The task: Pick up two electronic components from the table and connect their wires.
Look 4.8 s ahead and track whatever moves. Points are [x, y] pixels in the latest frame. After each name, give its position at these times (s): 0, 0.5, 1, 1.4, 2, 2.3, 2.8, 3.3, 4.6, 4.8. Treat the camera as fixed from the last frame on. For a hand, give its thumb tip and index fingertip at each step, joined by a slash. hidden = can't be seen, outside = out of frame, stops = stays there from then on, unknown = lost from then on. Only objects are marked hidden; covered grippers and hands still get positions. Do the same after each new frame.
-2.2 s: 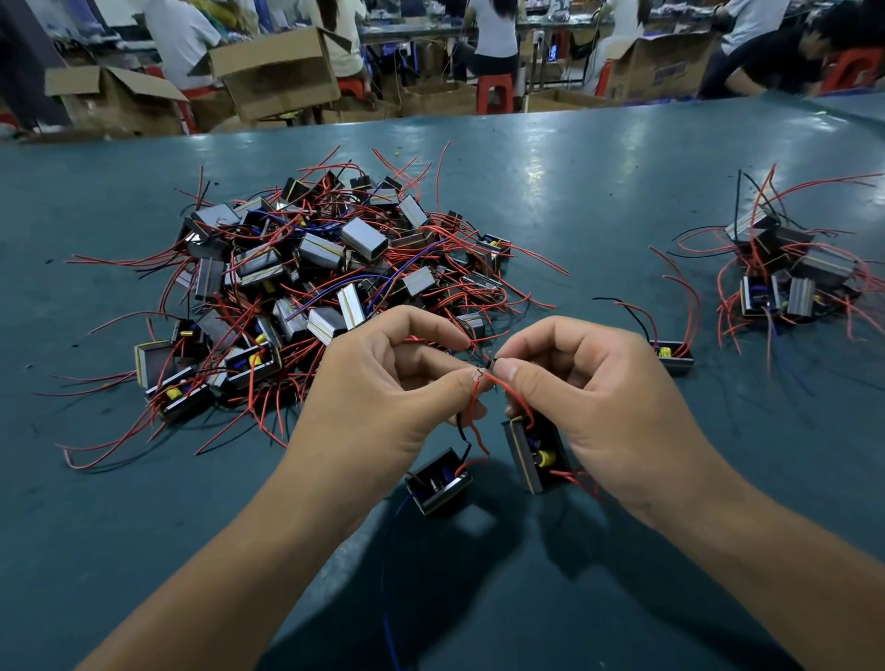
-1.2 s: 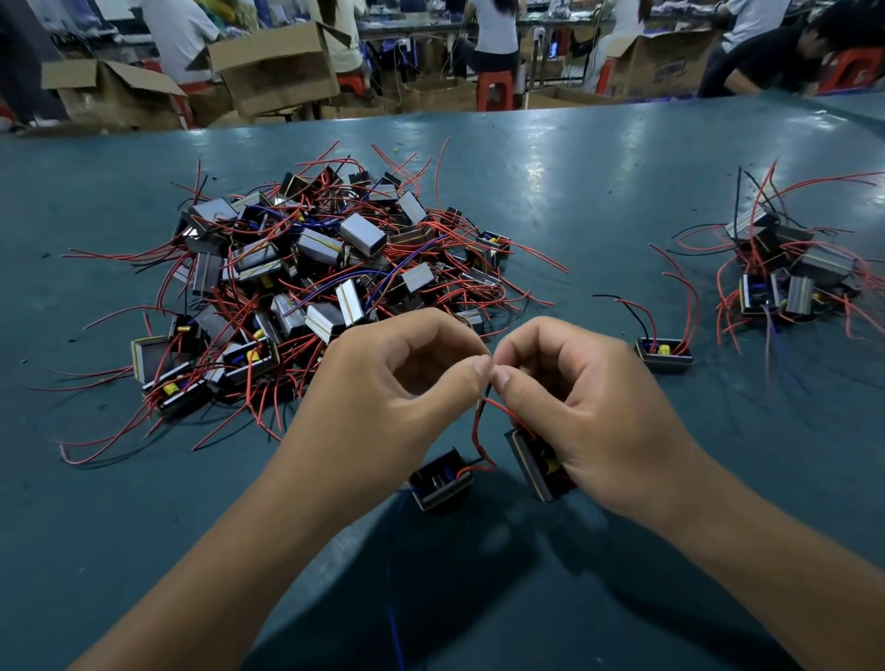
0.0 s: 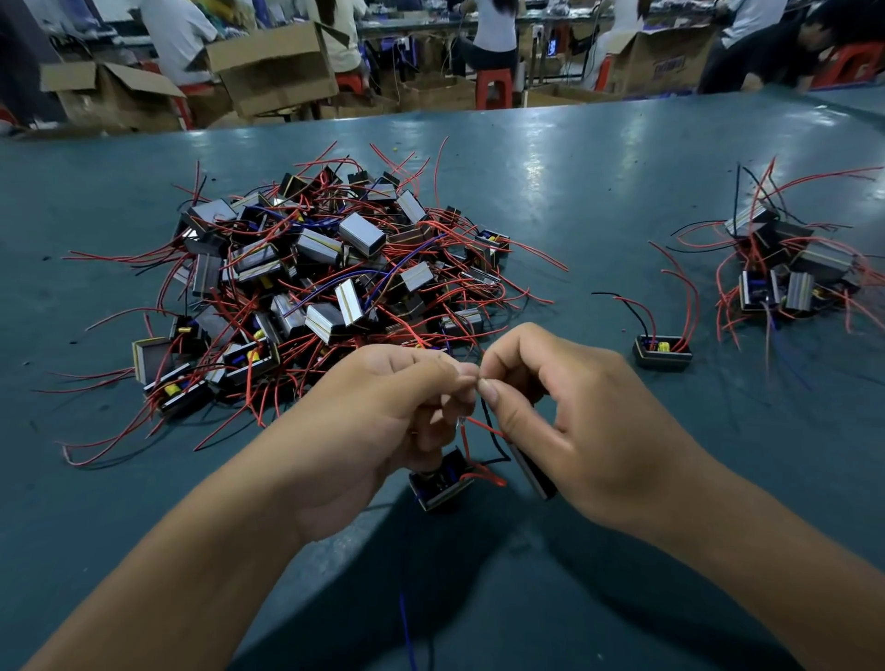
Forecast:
black component with yellow part: [534, 470] [545, 474] [545, 468] [542, 460] [549, 465] [546, 473] [544, 466] [550, 464] [543, 480] [544, 479]
left hand: [493, 381]/[478, 405] [483, 371]/[471, 365] [490, 370]/[475, 392] [481, 371]/[482, 398] [480, 374]/[489, 359] [486, 377]/[469, 370] [486, 359]/[479, 393] [483, 367]/[488, 346] [487, 394]/[464, 388] [483, 393]/[467, 378]
right hand: [481, 385]/[485, 394] [489, 382]/[493, 395] [489, 378]/[489, 385] [491, 373]/[500, 384] [494, 374]/[499, 387] [489, 388]/[494, 399] [491, 374]/[494, 381] [498, 372]/[503, 385] [482, 394]/[486, 402] [483, 390]/[488, 401]

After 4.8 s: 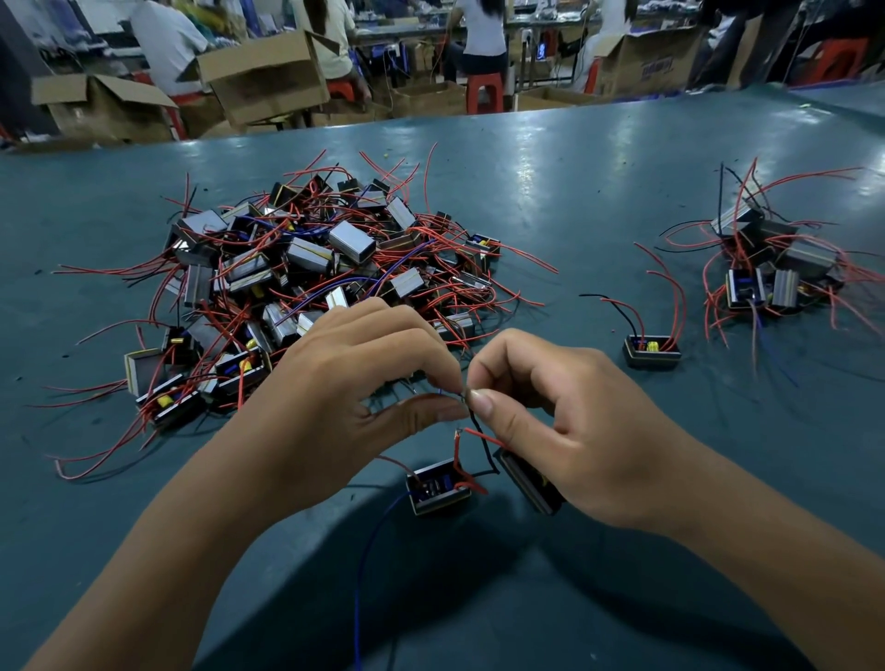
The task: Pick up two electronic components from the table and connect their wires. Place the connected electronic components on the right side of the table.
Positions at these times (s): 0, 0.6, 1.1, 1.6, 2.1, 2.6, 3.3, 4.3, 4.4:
black component with blue wire: [438, 487] [437, 485] [423, 476] [437, 469] [437, 452] [382, 454] [469, 466] [697, 272] [755, 220]
black component with yellow part: [531, 481] [532, 463] [548, 439] [568, 418] [526, 434] [567, 374] [507, 418] [716, 237] [773, 191]
left hand: [471, 398]/[455, 384] [464, 382]/[448, 357] [481, 385]/[474, 397] [466, 407]/[449, 402] [459, 458]/[444, 438] [408, 445]/[384, 437] [486, 429]/[447, 438] [490, 426]/[491, 439] [491, 423]/[493, 439]
right hand: [470, 395]/[475, 406] [480, 380]/[485, 391] [497, 355]/[506, 367] [516, 334]/[527, 345] [525, 354]/[528, 384] [546, 393]/[557, 362] [484, 432]/[508, 405] [671, 284]/[696, 245] [720, 232]/[769, 202]

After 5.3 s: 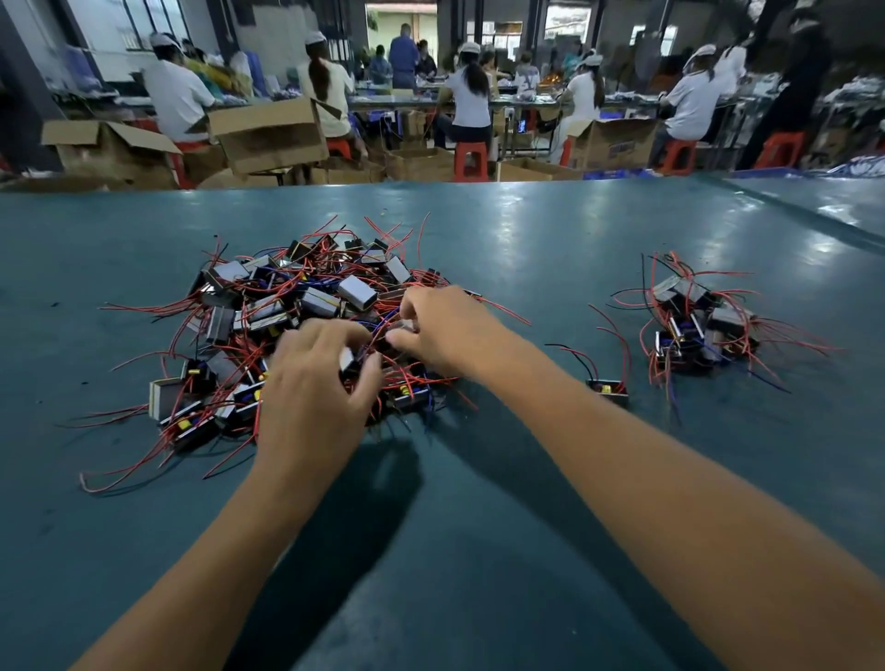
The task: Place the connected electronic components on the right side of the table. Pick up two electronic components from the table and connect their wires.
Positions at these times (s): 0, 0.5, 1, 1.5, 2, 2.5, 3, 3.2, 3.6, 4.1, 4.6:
grey-cased component with red, black and blue wires: [350, 362] [353, 319] [439, 384] [439, 403] [439, 414] [437, 407] [431, 409] [426, 409] [422, 431] [400, 467] [406, 465]
left hand: [376, 358]/[367, 335] [370, 341]/[340, 291] [447, 400]/[458, 358] [451, 418]/[444, 377] [441, 400]/[454, 393] [461, 443]/[465, 413] [430, 438]/[455, 421] [420, 418]/[439, 421] [419, 436]/[425, 457] [402, 455]/[409, 429] [407, 479]/[408, 464]
right hand: [391, 331]/[408, 319] [437, 311]/[426, 305] [475, 353]/[452, 350] [468, 362]/[451, 367] [461, 369]/[457, 372] [461, 364]/[457, 371] [457, 367]/[460, 372] [460, 367]/[466, 375] [464, 395]/[476, 391] [460, 460]/[477, 471] [464, 457]/[478, 469]

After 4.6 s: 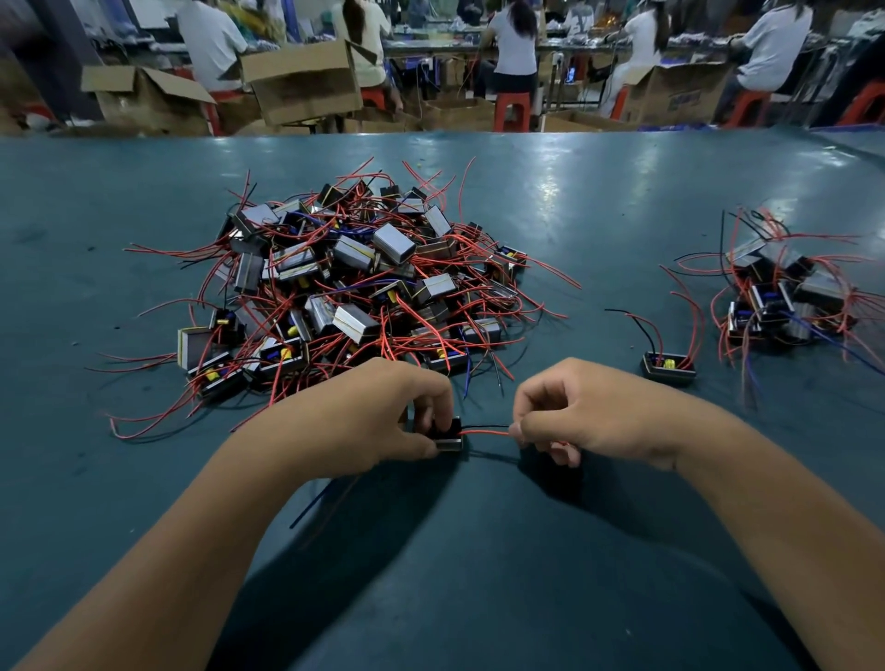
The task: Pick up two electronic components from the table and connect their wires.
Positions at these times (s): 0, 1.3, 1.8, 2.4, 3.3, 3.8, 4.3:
grey-cased component with red, black and blue wires: [440, 285] [440, 285] [440, 285] [440, 285] [440, 285] [436, 287] [472, 172]
left hand: [443, 449]/[445, 434] [475, 411]/[459, 422] [469, 403]/[459, 417] [470, 407]/[451, 411] [467, 419]/[441, 418] [462, 417]/[439, 415] [461, 413]/[435, 412]
right hand: [507, 430]/[523, 445] [482, 417]/[493, 423] [500, 414]/[514, 420] [524, 429]/[535, 434] [515, 359]/[525, 370] [440, 294]/[430, 271] [464, 183]/[473, 184]

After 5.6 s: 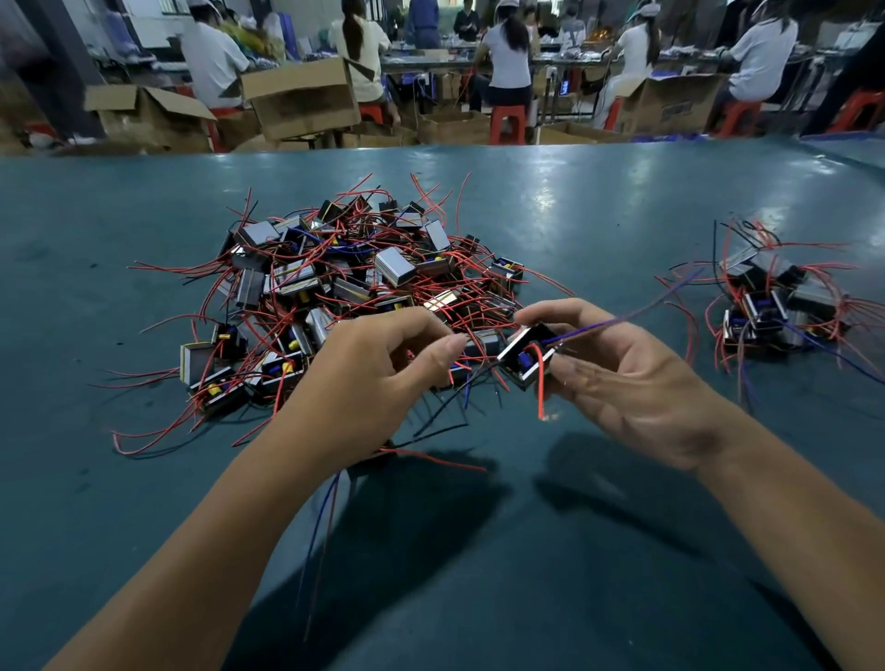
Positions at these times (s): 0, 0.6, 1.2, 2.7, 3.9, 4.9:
grey-cased component with red, black and blue wires: [368, 459] [368, 459] [368, 459] [353, 442] [382, 482] [387, 501]
grey-cased component with red, black and blue wires: [527, 354] [517, 379] [535, 381] [532, 428] stops
left hand: [462, 339]/[456, 363] [491, 393]/[490, 370] [476, 357]/[469, 364] [397, 414]/[388, 424] [411, 438]/[402, 449] [422, 463]/[426, 464]
right hand: [546, 359]/[517, 319] [536, 380]/[503, 344] [562, 381]/[529, 339] [572, 438]/[551, 387] [437, 481]/[454, 480] [480, 406]/[487, 401]

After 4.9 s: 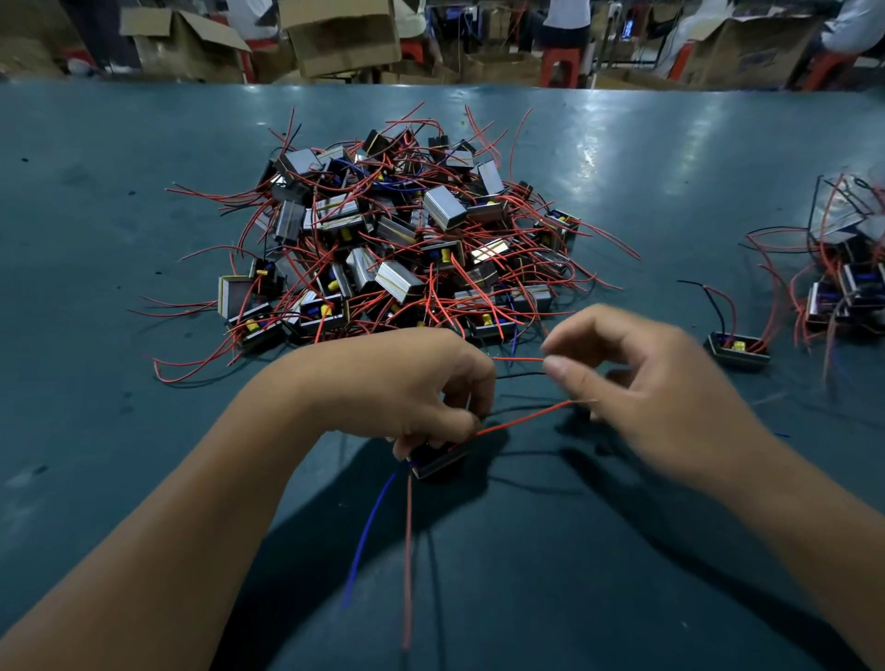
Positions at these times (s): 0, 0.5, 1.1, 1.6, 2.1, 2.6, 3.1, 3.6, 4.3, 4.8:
grey-cased component with red, black and blue wires: [438, 455] [439, 447] [411, 426] [408, 419] [414, 404] hidden hidden hidden hidden hidden
grey-cased component with red, black and blue wires: [605, 392] [605, 392] [608, 402] [607, 367] [602, 367] [610, 403] [610, 406] hidden hidden hidden
left hand: [467, 419]/[472, 420] [460, 412]/[451, 410] [434, 395]/[419, 388] [434, 390]/[417, 383] [480, 356]/[466, 350] [555, 399]/[528, 356] [549, 358]/[532, 359] [541, 343]/[534, 351] [556, 352]/[551, 338] [548, 355]/[541, 365]
right hand: [540, 364]/[548, 360] [609, 322]/[593, 322] [577, 431]/[576, 381] [580, 394]/[576, 335] [572, 385]/[591, 349] [576, 384]/[600, 378] [580, 373]/[592, 357] [559, 351]/[564, 360] [564, 356]/[568, 363] [562, 362]/[572, 373]

